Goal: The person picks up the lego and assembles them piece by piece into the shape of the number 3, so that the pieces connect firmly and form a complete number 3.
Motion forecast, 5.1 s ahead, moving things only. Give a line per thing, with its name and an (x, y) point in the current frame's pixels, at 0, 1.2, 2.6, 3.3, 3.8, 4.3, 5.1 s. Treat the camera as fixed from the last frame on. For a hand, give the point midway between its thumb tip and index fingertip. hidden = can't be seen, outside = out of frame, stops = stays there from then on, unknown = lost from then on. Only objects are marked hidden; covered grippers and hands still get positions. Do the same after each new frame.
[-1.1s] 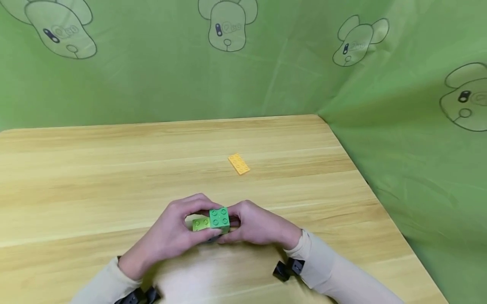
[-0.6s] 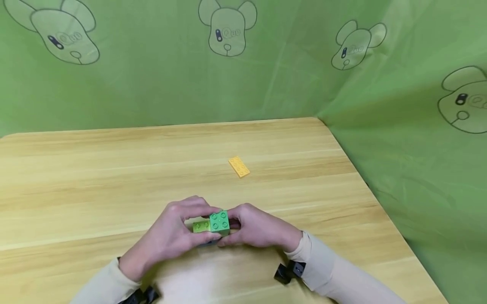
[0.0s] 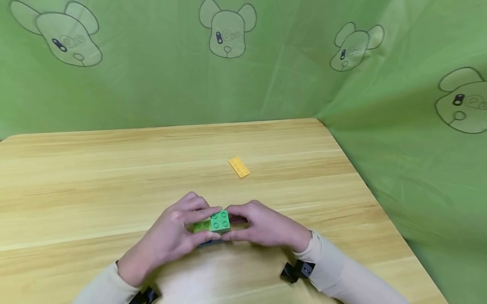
yellow flat lego plate: (239, 167) (239, 167) (239, 167) (240, 166) (235, 166) (230, 168) (222, 172)
left hand: (232, 223) (236, 173) (250, 163) (252, 166) (244, 166) (239, 168) (231, 173)

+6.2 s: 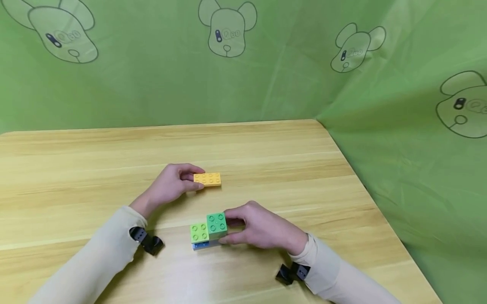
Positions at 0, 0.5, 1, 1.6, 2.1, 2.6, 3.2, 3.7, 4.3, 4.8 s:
yellow flat lego plate: (207, 179) (203, 184) (198, 186) (191, 187) (188, 184) (186, 184) (185, 187) (191, 194) (194, 202) (198, 209)
left hand: (216, 179) (213, 185) (208, 187) (201, 188) (197, 184) (195, 185) (194, 188) (199, 195) (202, 202) (206, 210)

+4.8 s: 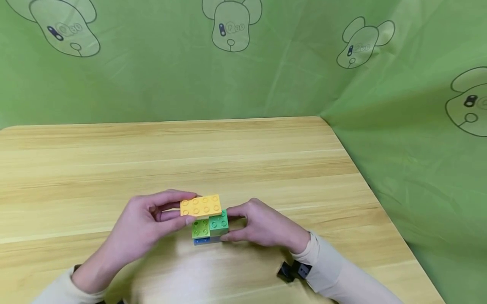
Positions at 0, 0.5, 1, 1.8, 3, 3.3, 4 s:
yellow flat lego plate: (201, 206) (203, 211) (207, 215) stops
left hand: (208, 207) (211, 213) (215, 217) stops
right hand: (229, 231) (229, 230) (229, 230) (229, 230) (227, 218) stops

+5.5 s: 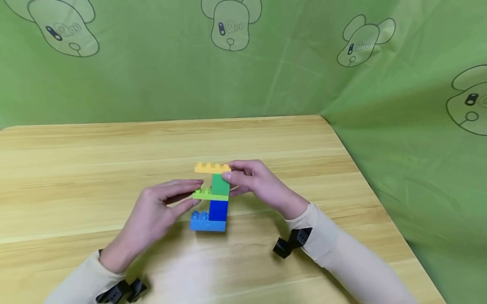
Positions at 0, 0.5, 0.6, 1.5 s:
yellow flat lego plate: (212, 168) (202, 147) (202, 146) (206, 152)
green and blue lego stack: (214, 203) (211, 177) stops
left hand: (213, 194) (207, 171) (207, 168) (211, 168)
right hand: (232, 174) (231, 155) stops

